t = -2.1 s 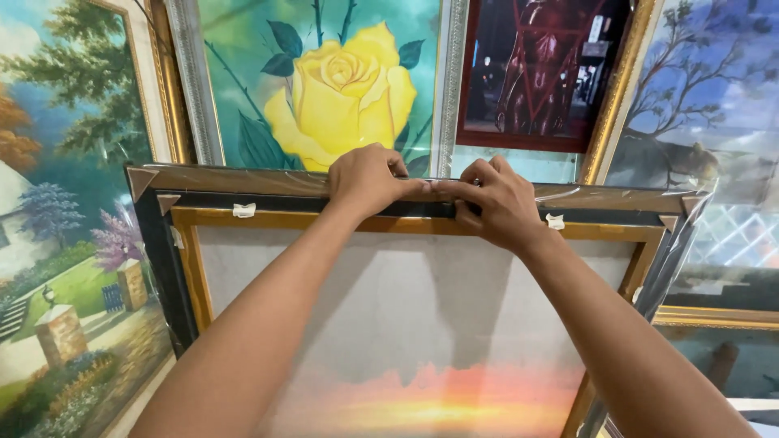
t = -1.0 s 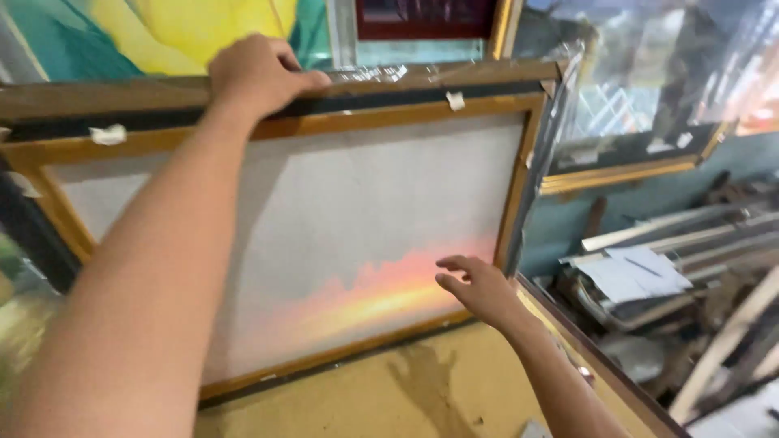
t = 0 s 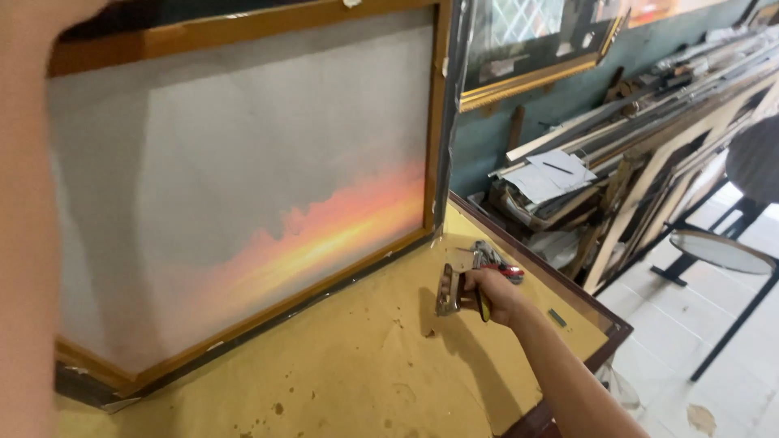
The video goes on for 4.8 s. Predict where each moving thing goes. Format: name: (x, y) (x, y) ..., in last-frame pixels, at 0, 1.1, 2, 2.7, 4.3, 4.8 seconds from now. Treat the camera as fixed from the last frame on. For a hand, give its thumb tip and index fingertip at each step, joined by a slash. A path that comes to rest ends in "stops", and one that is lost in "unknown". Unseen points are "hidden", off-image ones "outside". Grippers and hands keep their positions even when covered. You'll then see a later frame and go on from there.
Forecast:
plastic-wrapped framed sunset painting: hidden (204, 221) (224, 232) (225, 231) (242, 207) (283, 206)
metal staple gun: (455, 292) outside outside (200, 62) (442, 241) (476, 319)
right hand: (463, 290)/(456, 281) (180, 20)/outside (148, 9)/(216, 29) (231, 97)/(238, 100) (420, 237)/(431, 244) (471, 338)/(485, 322)

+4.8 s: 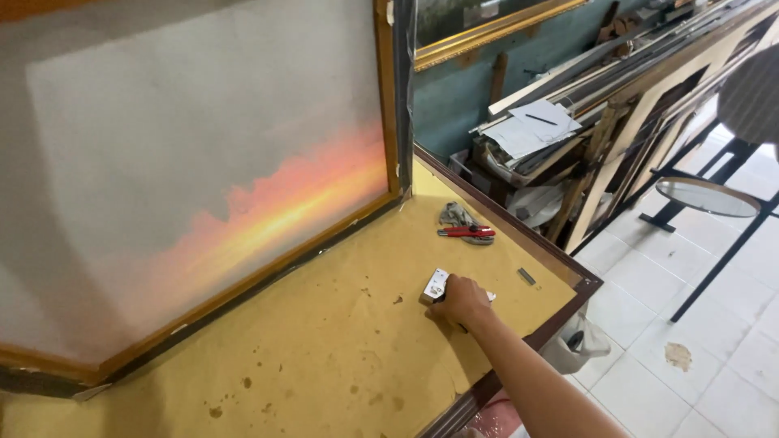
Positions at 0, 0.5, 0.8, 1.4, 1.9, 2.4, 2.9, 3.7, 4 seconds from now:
plastic-wrapped framed sunset painting: (178, 186) (199, 188) (213, 189) (282, 245) (324, 408) outside outside outside outside
metal staple gun: (443, 290) (468, 316) stops
right hand: (431, 313)/(450, 294) (434, 214)/(424, 231) (485, 130)/(454, 174) (549, 109)/(498, 144) outside/(678, 271) outside outside outside outside

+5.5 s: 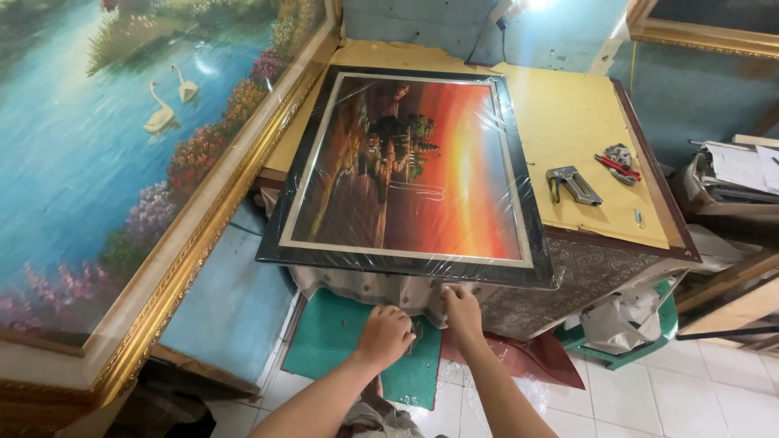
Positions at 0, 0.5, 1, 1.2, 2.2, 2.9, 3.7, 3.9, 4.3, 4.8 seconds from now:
plastic-wrapped framed sunset painting: (414, 162) (411, 155) (396, 149) (390, 144) (399, 143) (406, 143) (410, 145) (409, 145) (408, 144) (413, 151)
left hand: (415, 333)/(408, 329) (393, 290)/(403, 266) (385, 293)/(398, 264) (382, 290)/(389, 257) (386, 267)/(388, 237) (373, 278)/(376, 240) (370, 280)/(376, 240) (371, 280)/(375, 240) (373, 281)/(376, 240) (403, 282)/(419, 247)
right hand: (447, 290)/(440, 291) (417, 278)/(417, 265) (425, 256)/(425, 254) (418, 259)/(417, 253) (418, 253)/(436, 236) (425, 255)/(441, 235) (424, 256)/(441, 237) (423, 255)/(441, 236) (423, 260)/(441, 238) (498, 282)/(498, 246)

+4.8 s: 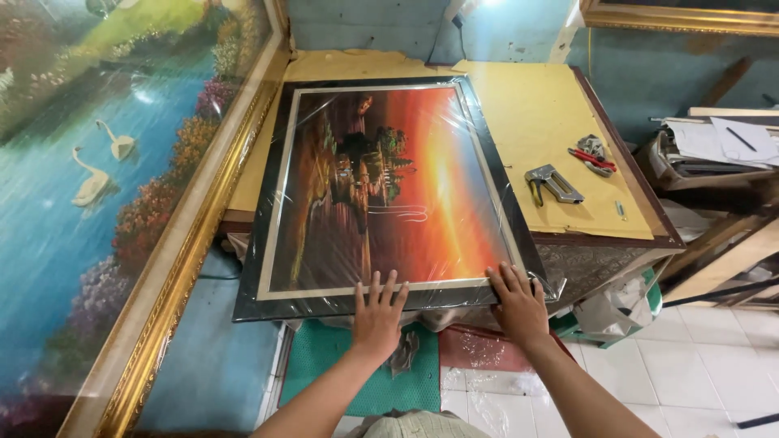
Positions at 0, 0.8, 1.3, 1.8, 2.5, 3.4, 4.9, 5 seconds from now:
plastic-wrapped framed sunset painting: (386, 183) (431, 125) outside outside outside outside outside outside
left hand: (395, 323)/(406, 284) (402, 153)/(405, 134) outside outside outside outside outside outside
right hand: (492, 307)/(488, 269) (576, 146)/(571, 134) outside outside outside outside outside outside

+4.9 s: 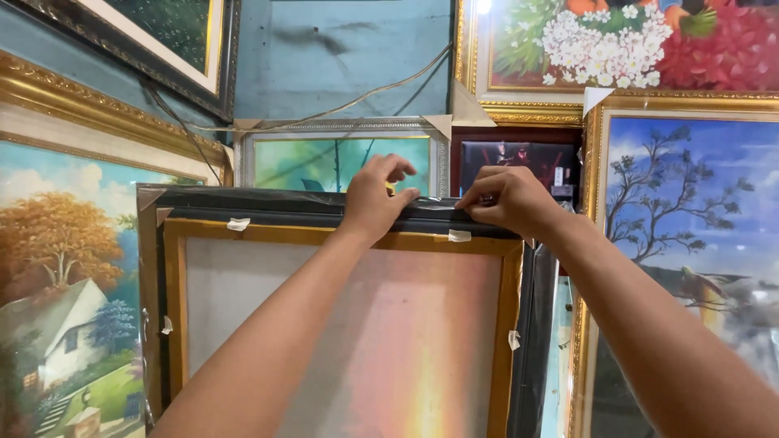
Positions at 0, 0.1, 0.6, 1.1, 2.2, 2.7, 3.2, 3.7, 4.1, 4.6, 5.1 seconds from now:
plastic-wrapped framed sunset painting: (341, 371) (344, 369) (341, 367) (340, 355) (337, 357) (341, 376) (331, 353) (331, 348) (333, 348) (338, 350) (337, 354)
left hand: (417, 196)/(414, 179) (422, 200)/(421, 184) (421, 208)/(425, 193) (427, 192)/(429, 191) (429, 193)/(429, 194) (422, 197)/(427, 198) (421, 197)/(424, 194) (421, 194)/(423, 193) (420, 196)/(422, 197) (418, 174)/(408, 181) (417, 194)/(414, 202)
right hand: (465, 210)/(459, 204) (463, 208)/(460, 203) (449, 212)/(443, 186) (447, 198)/(440, 190) (449, 189)/(442, 187) (440, 205)/(438, 197) (437, 200)/(434, 189) (439, 192)/(434, 189) (437, 197)/(433, 192) (437, 197)/(430, 196) (442, 199)/(433, 202)

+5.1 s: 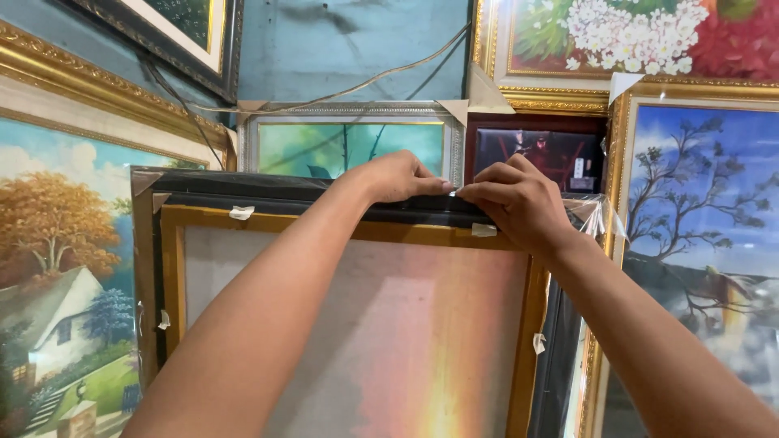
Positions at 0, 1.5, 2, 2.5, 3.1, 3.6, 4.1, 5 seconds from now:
plastic-wrapped framed sunset painting: (351, 365) hidden (424, 397) (325, 426) (314, 425) stops
metal staple gun: hidden outside outside (533, 215) (508, 201) (504, 206) (572, 274) (489, 222)
right hand: (475, 192)/(464, 194) outside outside (525, 256)/(555, 260) (494, 226)/(534, 231) (484, 224)/(533, 237) (558, 261)/(566, 270) (479, 251)/(491, 250)

